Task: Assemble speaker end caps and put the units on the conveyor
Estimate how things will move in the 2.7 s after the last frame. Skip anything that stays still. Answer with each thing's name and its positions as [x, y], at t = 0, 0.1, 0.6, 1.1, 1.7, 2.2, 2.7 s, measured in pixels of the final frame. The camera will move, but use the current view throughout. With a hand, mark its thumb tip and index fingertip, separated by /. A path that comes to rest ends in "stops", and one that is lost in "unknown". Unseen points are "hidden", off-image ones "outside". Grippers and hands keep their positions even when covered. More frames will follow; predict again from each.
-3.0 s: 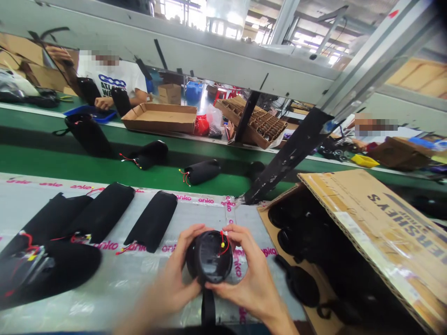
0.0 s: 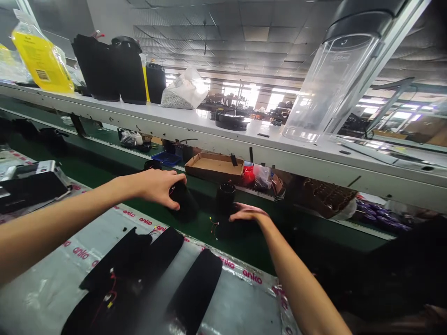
black cylindrical speaker body: [183, 201] [180, 212] [185, 265] [183, 257] stops
black cylindrical speaker body: [229, 226] [228, 224] [254, 242] outside outside outside outside
left hand: [177, 208]/[184, 186] [172, 221]/[184, 196] [171, 275]/[197, 244] outside outside outside outside
right hand: [229, 208]/[230, 204] [228, 212]/[230, 207] [243, 256]/[252, 232] outside outside outside outside

